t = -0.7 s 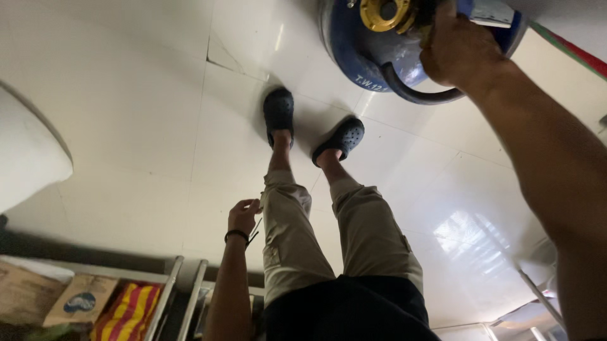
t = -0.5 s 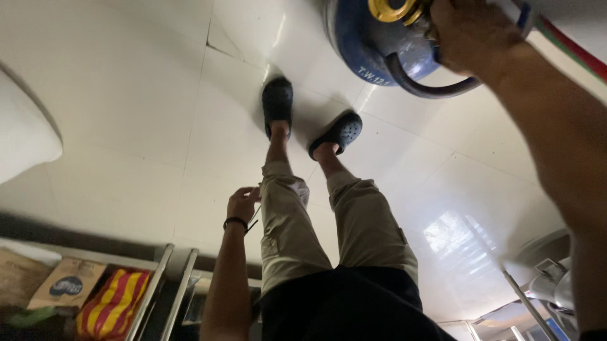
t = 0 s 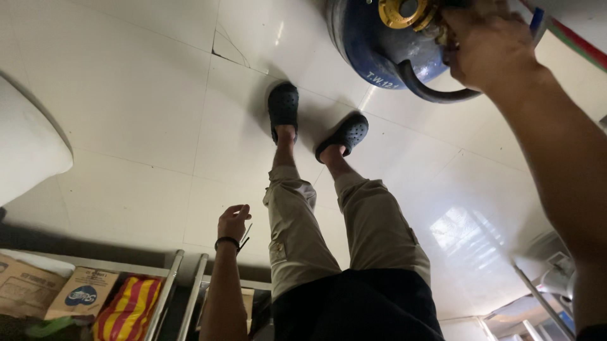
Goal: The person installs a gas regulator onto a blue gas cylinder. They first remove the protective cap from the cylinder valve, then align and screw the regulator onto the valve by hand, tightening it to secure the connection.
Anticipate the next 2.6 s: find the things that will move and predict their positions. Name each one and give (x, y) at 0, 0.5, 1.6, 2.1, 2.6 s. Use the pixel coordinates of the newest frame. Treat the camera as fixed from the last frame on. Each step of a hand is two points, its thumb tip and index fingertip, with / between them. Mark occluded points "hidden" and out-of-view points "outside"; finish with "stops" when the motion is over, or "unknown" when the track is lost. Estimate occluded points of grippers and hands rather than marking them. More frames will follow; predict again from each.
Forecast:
brass valve knob: (453, 28) outside stops
left hand: (247, 207)/(245, 207) (249, 201)/(246, 202) (221, 192)/(224, 196) (164, 159)/(172, 161) (146, 171)/(156, 172)
right hand: (451, 60)/(450, 4) (462, 68)/(473, 2) (440, 257)/(444, 249) (426, 201)/(433, 189) (560, 93)/(558, 106)

